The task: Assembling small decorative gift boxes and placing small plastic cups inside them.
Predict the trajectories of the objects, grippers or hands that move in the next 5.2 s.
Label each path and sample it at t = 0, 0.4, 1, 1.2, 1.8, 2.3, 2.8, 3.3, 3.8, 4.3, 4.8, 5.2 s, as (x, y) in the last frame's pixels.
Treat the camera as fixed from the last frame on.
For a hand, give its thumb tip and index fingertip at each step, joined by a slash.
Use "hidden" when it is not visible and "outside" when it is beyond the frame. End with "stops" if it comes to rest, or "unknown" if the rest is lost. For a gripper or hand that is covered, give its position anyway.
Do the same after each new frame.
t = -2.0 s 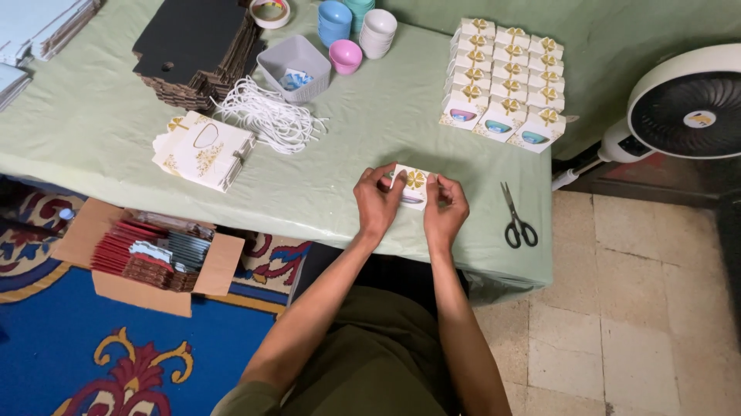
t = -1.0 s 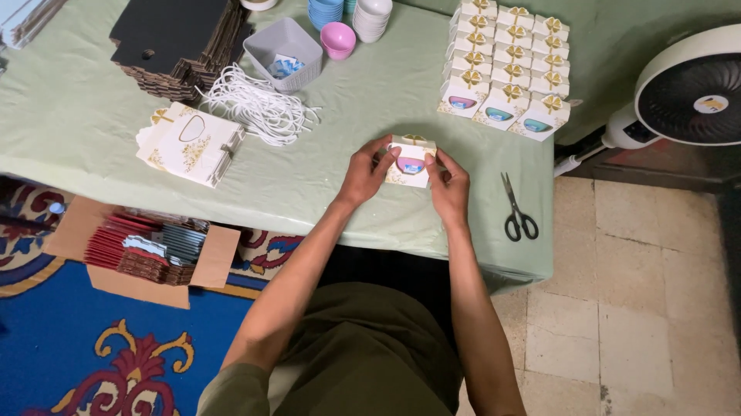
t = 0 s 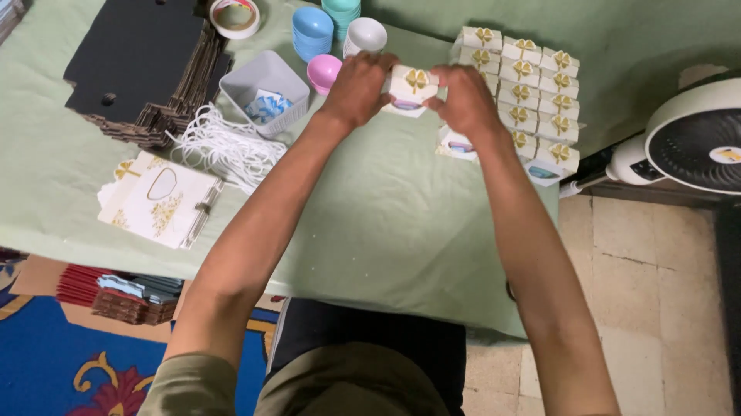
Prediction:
assembled white and gold gift box with pink cup: (411, 90) (432, 34) (443, 37) (443, 36) (446, 25) stops
white and gold foldable gift box blank: (159, 198) (159, 198) (159, 198) (159, 198) (159, 198) (159, 198) (159, 198) (166, 187) (169, 183) (176, 181) (173, 182) (181, 179)
left hand: (392, 98)/(394, 66) (406, 23)/(408, 17) (417, 28)/(417, 29) (417, 27)/(418, 30) (402, 18)/(411, 6) (318, 197)/(320, 194) (182, 217)/(194, 211) (180, 210)/(171, 218) (179, 212)/(165, 215) (180, 212)/(167, 216) (183, 213)/(160, 214) (179, 210)/(159, 212)
right hand: (426, 104)/(427, 74) (443, 43)/(449, 15) (454, 45)/(460, 16) (455, 44)/(463, 17) (454, 11)/outside (335, 171)/(336, 163) (257, 162)/(259, 158) (213, 175)/(220, 148) (216, 180)/(227, 148) (218, 175)/(234, 146) (213, 174)/(222, 148) (228, 161)/(235, 148)

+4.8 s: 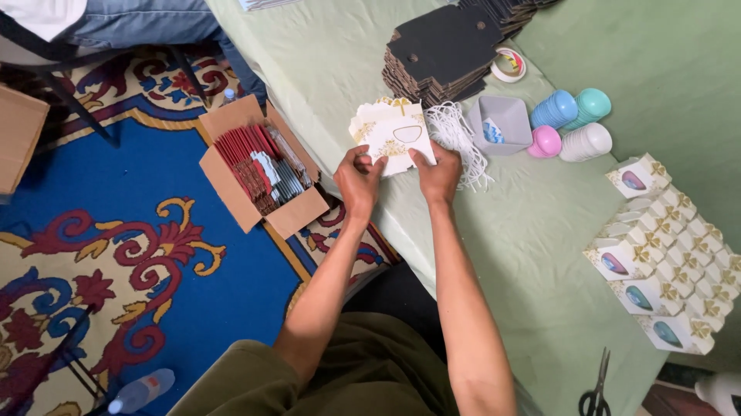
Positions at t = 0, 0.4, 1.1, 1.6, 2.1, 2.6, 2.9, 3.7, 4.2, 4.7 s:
white and gold foldable gift box blank: (397, 138) (399, 139) (415, 143) (506, 220) (563, 293) (562, 288) (562, 285) (595, 304) (587, 305) (568, 286)
left hand: (384, 161)/(368, 150) (382, 157)/(367, 148) (378, 155)/(365, 150) (474, 213)/(469, 209) (526, 264)/(527, 259) (555, 334)/(551, 249) (565, 322)/(551, 257) (563, 312)/(584, 298) (552, 321)/(570, 306) (532, 308)/(540, 289)
right hand: (411, 151)/(429, 139) (420, 150)/(431, 145) (438, 157)/(441, 159) (518, 244)/(517, 246) (556, 317)/(558, 316) (523, 312)/(528, 313) (512, 310)/(521, 310) (566, 317)/(568, 297) (564, 313)/(568, 301) (538, 312)/(560, 300)

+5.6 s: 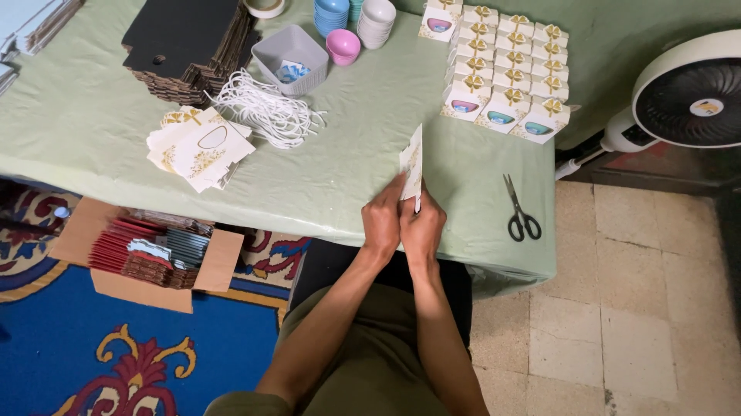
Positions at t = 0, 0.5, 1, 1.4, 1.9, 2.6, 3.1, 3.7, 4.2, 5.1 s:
white and gold foldable gift box blank: (412, 168) (410, 168) (417, 174) (422, 178) (417, 178) (419, 180) (412, 182) (412, 188) (411, 187) (418, 176)
left hand: (408, 193)/(404, 176) (396, 193)/(397, 165) (404, 199)/(406, 173) (409, 202)/(413, 177) (409, 212)/(400, 171) (405, 170)/(411, 159) (389, 162)/(403, 164) (400, 171)/(401, 174) (406, 171)/(402, 168) (408, 183)/(400, 146)
right hand: (413, 192)/(409, 203) (420, 201)/(426, 172) (418, 178)/(417, 163) (433, 178)/(420, 164) (424, 171)/(415, 173) (405, 177)/(409, 177) (425, 174)/(421, 175) (428, 176)/(423, 177) (437, 173)/(425, 175) (432, 186)/(448, 159)

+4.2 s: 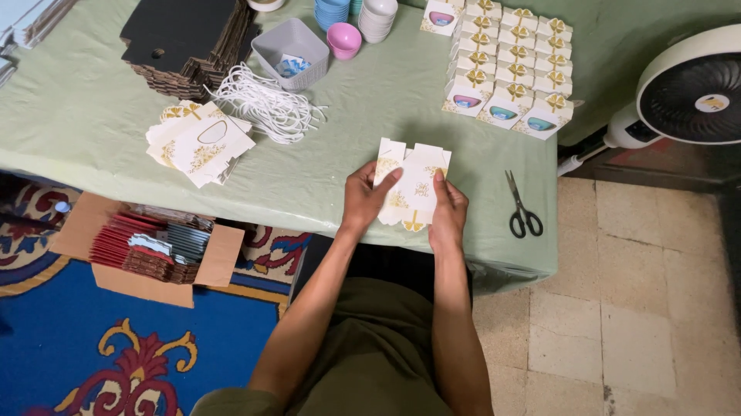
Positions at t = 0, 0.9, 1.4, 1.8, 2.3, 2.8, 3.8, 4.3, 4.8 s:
white and gold foldable gift box blank: (411, 185) (418, 174) stops
left hand: (406, 169)/(402, 166) (407, 180)/(400, 144) (405, 184)/(397, 144) (408, 172)/(393, 140) (405, 156)/(396, 148) (386, 160)/(388, 145) (393, 158)/(390, 161) (404, 159)/(387, 156) (399, 159)/(397, 164)
right hand: (437, 170)/(425, 173) (432, 184)/(448, 157) (431, 187)/(447, 158) (445, 170)/(456, 159) (452, 163)/(458, 163) (459, 171)/(467, 165) (460, 171)/(462, 183) (451, 167)/(455, 191) (447, 178)/(447, 197)

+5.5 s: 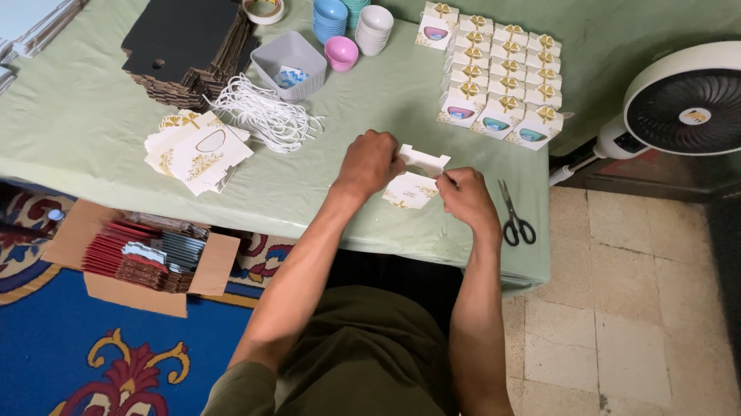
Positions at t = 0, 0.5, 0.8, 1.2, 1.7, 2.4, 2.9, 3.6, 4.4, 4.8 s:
left hand: (395, 163)/(393, 166) (401, 150)/(399, 152) (398, 148)/(399, 152) (419, 147)/(396, 137) (402, 163)/(401, 162) (392, 158)/(389, 154) (395, 159)/(389, 155) (403, 172)/(395, 158) (394, 173)/(394, 177) (393, 170)/(393, 171)
right hand: (442, 180)/(444, 200) (434, 177)/(441, 203) (435, 168)/(461, 172) (432, 168)/(436, 168) (431, 167)/(431, 178) (435, 167)/(445, 170) (416, 174)/(441, 184) (429, 169)/(432, 186) (426, 164)/(433, 185) (424, 175)/(432, 189)

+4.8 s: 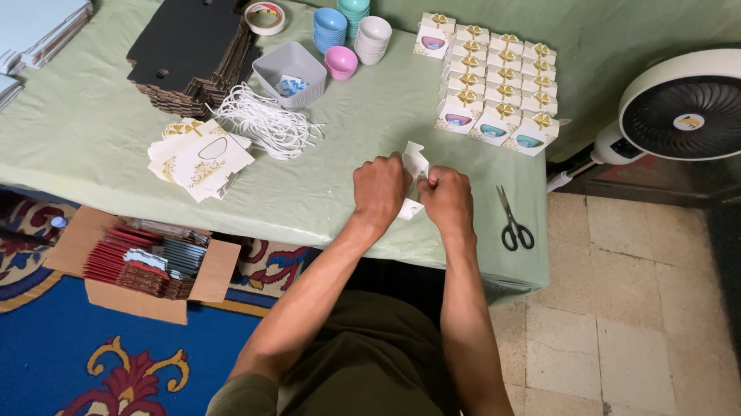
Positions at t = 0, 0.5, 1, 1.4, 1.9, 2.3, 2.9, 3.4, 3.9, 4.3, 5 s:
left hand: (392, 177)/(392, 177) (405, 173)/(392, 173) (397, 174)/(398, 171) (399, 173)/(400, 167) (397, 173)/(394, 170) (406, 152)/(391, 136) (393, 175)/(382, 160) (388, 174)/(385, 153) (392, 173)/(396, 157) (398, 173)/(407, 157) (390, 160)/(401, 146)
right hand: (423, 181)/(431, 195) (417, 182)/(429, 194) (420, 186)/(430, 190) (419, 186)/(430, 192) (427, 170)/(446, 161) (436, 173)/(440, 168) (445, 178)/(447, 181) (441, 184)/(450, 175) (440, 185)/(448, 173) (441, 183)/(447, 172) (431, 193)/(442, 173)

